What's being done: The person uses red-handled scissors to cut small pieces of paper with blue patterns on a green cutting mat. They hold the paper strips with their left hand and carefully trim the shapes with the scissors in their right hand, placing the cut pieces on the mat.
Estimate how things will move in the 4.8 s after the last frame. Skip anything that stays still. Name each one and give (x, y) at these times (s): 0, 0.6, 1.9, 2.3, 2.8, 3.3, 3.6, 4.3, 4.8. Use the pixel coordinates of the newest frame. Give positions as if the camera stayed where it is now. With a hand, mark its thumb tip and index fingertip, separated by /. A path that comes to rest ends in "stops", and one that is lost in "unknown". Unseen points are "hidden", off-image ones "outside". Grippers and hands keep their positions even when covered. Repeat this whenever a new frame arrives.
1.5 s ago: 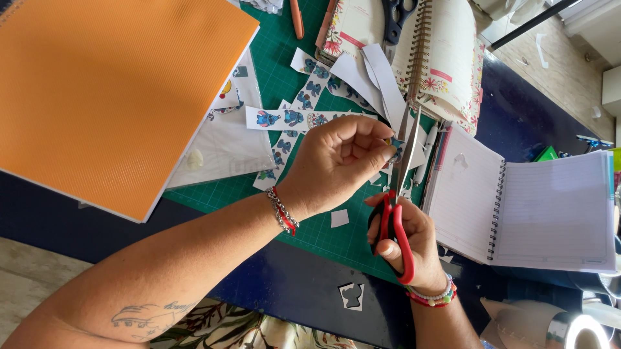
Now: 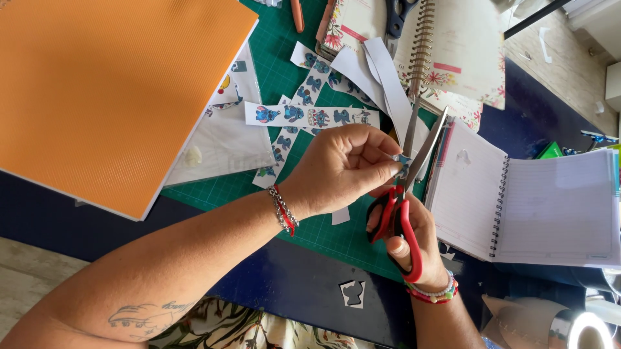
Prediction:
red-handled scissors: (400, 196) (399, 195) (400, 192) (401, 195) (408, 191) (393, 188) (394, 191) (463, 186) (510, 188)
small blue cartoon cutout: (402, 163) (401, 161) (404, 172) (400, 170) (373, 99) (251, 80) hidden hidden hidden
paper strip with blue cartoon figures: (351, 88) (351, 88) (351, 88) (351, 88) (351, 88) (351, 88) (351, 88) (351, 88) (385, 158)
left hand: (396, 166)/(400, 150) (397, 162)/(402, 148) (400, 175)/(398, 159) (396, 170)/(400, 156) (370, 108)/(375, 91) (220, 66)/(254, 84) (216, 88)/(238, 92) (277, 113)/(295, 129) (368, 163)/(372, 146)
right hand: (392, 248)/(371, 192) (390, 247)/(371, 194) (388, 243)/(375, 207) (392, 248)/(374, 200) (401, 233)/(380, 190) (377, 227)/(370, 189) (379, 227)/(371, 189) (447, 212)/(427, 177) (503, 206)/(475, 172)

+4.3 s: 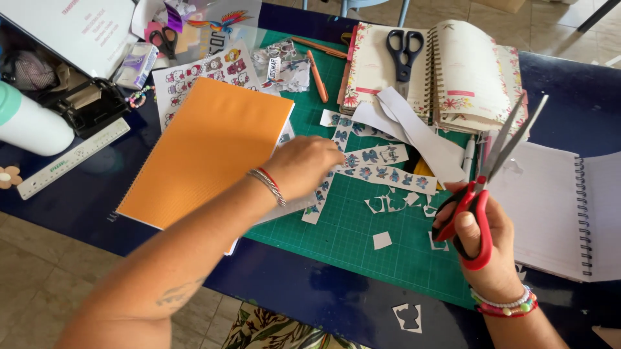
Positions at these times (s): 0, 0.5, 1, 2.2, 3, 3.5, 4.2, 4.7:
red-handled scissors: (477, 189) (531, 182) (523, 182) (433, 238) (430, 236) (434, 238) (407, 211) (398, 219)
paper strip with blue cartoon figures: (388, 175) (412, 179) (412, 179) (348, 229) (358, 231) (354, 232) (325, 253) (325, 253)
small blue cartoon cutout: hidden hidden hidden hidden hidden (392, 186) (384, 162) (397, 187)
left hand: (314, 161)/(330, 171) (405, 188)/(406, 172) (410, 187)/(413, 177) (380, 209)/(393, 185) (387, 216)/(396, 190) (381, 216)/(393, 186) (381, 172)/(384, 152) (395, 195)/(391, 184)
right hand: (461, 214)/(447, 188) (522, 201)/(496, 175) (504, 198)/(487, 173) (443, 279)/(413, 250) (436, 279)/(419, 257) (437, 280)/(423, 256) (402, 247)/(382, 212) (391, 263)/(381, 214)

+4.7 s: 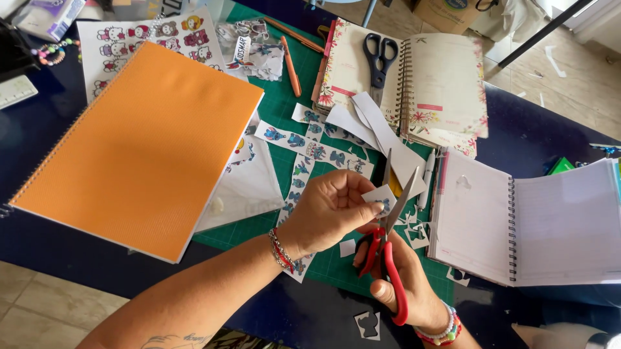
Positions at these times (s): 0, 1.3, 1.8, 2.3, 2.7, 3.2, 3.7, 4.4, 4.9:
left hand: (379, 210)/(375, 197) (377, 202)/(377, 193) (378, 204)/(377, 194) (378, 205)/(366, 186) (383, 211)/(377, 196) (381, 207)/(378, 191) (382, 209)/(378, 195) stops

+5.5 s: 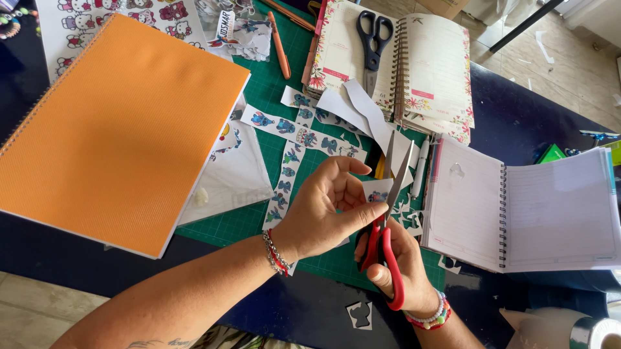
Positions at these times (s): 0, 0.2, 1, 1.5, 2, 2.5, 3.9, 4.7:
small blue cartoon cutout: (378, 192) (378, 189) (375, 180) (369, 184) (375, 191) stops
left hand: (382, 209)/(369, 176) (376, 202)/(368, 177) (364, 183)/(354, 161) (365, 181)/(362, 175) (369, 192)/(367, 184) (372, 194)/(367, 188) (370, 189)/(375, 180) (371, 194)/(366, 189)
right hand: (375, 273)/(361, 239) (376, 272)/(357, 227) (373, 272)/(353, 225) (372, 280)/(349, 232) (375, 275)/(351, 226) (377, 270)/(354, 224) stops

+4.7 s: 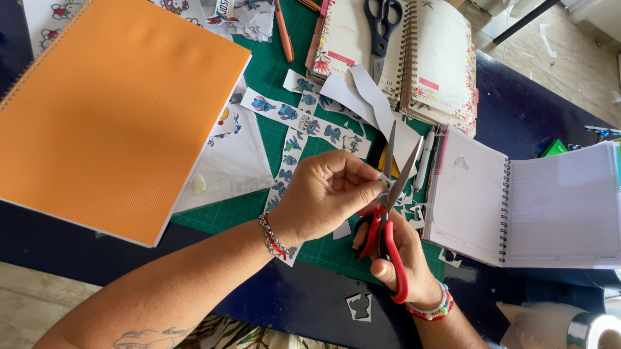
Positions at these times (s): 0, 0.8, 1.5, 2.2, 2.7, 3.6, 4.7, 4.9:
left hand: (379, 190)/(375, 184) (381, 190)/(377, 183) (379, 179)/(381, 174) (381, 192)/(385, 181) (378, 187)/(379, 168) (377, 188)/(379, 179) stops

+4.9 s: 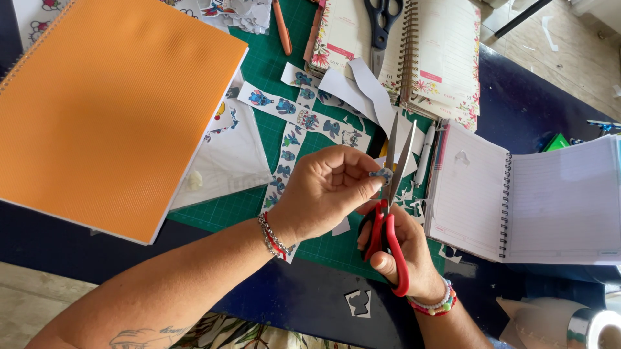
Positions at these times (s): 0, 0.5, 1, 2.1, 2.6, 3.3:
red-handled scissors: (383, 208) (385, 208) (382, 209) (386, 207) (382, 209) (364, 213)
left hand: (380, 184)/(379, 175) (378, 185)/(382, 176) (375, 179)/(378, 169) (378, 183)/(382, 175) (374, 177)/(379, 167) (233, 100)/(245, 107)
right hand: (379, 260)/(360, 210) (385, 261)/(360, 209) (383, 262)/(358, 215) (383, 258)/(360, 213) (380, 260)/(359, 217) (353, 259)/(357, 215)

